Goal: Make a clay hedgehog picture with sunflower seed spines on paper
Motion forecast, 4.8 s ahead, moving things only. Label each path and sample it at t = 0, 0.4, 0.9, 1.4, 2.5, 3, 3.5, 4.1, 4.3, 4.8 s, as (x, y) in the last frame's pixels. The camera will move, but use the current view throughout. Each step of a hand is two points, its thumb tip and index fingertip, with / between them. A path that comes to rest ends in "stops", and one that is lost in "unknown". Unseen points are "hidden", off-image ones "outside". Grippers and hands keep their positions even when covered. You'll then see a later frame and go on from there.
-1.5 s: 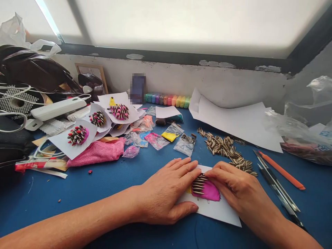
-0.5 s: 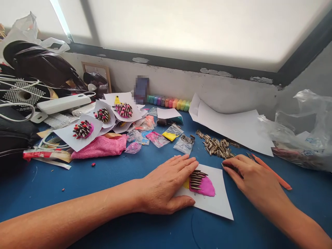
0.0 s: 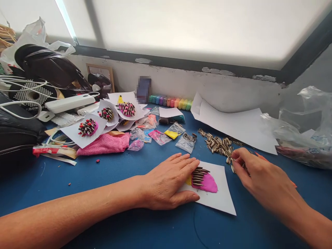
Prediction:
striped sunflower seed: hidden hidden (225, 168) (223, 168) (224, 167) (219, 176) (213, 175) (206, 172) stops
left hand: (200, 201)/(202, 165) (196, 202)/(201, 165) (193, 195)/(200, 163) (196, 196)/(199, 166) (196, 197)/(198, 161) (197, 200)/(200, 165) stops
right hand: (234, 161)/(233, 163) (229, 163)/(229, 170) (230, 168)/(221, 167) (227, 167)/(220, 168) (228, 167)/(225, 170) (222, 174)/(221, 179) (219, 174)/(213, 180) (214, 173)/(208, 177) (214, 173)/(209, 177) (213, 173)/(206, 176)

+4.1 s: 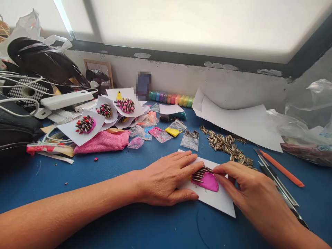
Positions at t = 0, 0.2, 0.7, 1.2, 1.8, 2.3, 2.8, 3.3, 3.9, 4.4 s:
striped sunflower seed: hidden hidden hidden hidden hidden hidden hidden (232, 159) (223, 170) (211, 171)
right hand: (218, 172)/(212, 176) (218, 172)/(213, 176) (217, 172)/(209, 175) (215, 173)/(209, 176) (214, 169)/(207, 167) (212, 170)/(203, 168) (237, 155)/(230, 155) (237, 159)/(231, 161) (229, 168)/(224, 171) (216, 173)/(215, 177)

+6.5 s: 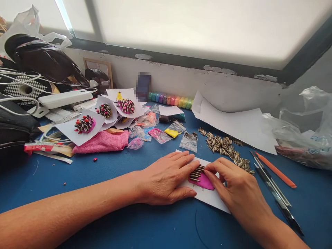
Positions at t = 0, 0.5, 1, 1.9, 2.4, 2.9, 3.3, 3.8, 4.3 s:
striped sunflower seed: hidden hidden hidden (229, 163) (214, 174) (204, 171) (202, 171) (201, 170) (207, 171)
right hand: (206, 168)/(206, 175) (210, 166)/(208, 172) (243, 164)/(240, 166) (231, 163)/(232, 167) (219, 173)/(218, 181) (213, 172)/(206, 174) (209, 172)/(204, 176) (208, 169)/(202, 175) (244, 158)/(239, 160)

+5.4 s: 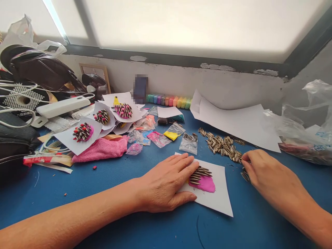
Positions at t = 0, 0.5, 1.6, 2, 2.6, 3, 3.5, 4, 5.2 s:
striped sunflower seed: hidden (215, 179) (203, 177) (202, 177) (204, 178) (204, 178) (204, 178) (204, 178) hidden
right hand: (244, 160)/(246, 167) (218, 177)/(217, 185) (212, 177)/(206, 180) (210, 176)/(204, 183) (222, 171)/(219, 176) (256, 173)/(253, 179) (253, 168)/(255, 180) (226, 170)/(225, 174) (246, 163)/(239, 165)

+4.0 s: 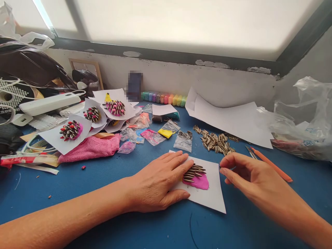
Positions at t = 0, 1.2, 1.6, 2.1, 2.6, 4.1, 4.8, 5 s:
striped sunflower seed: hidden hidden hidden hidden (232, 167) (229, 169) (196, 176) (195, 176)
right hand: (219, 166)/(218, 171) (239, 159)/(233, 161) (232, 158)/(228, 159) (228, 157)/(223, 156) (237, 163)/(237, 169) (227, 168)/(230, 176) (204, 176)/(197, 178) (202, 176)/(196, 178)

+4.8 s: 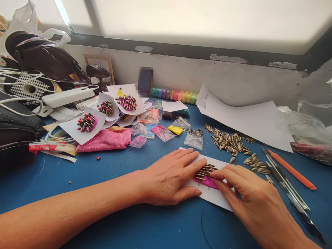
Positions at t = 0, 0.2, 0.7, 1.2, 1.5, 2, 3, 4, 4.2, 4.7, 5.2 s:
right hand: (219, 176)/(210, 178) (217, 175)/(209, 178) (214, 176)/(209, 182) (246, 163)/(237, 164) (264, 162)/(257, 165) (261, 165)/(252, 168) (259, 161)/(260, 168) (248, 163)/(243, 167) (247, 160)/(239, 161) (240, 156)/(236, 160) (245, 156)/(242, 162)

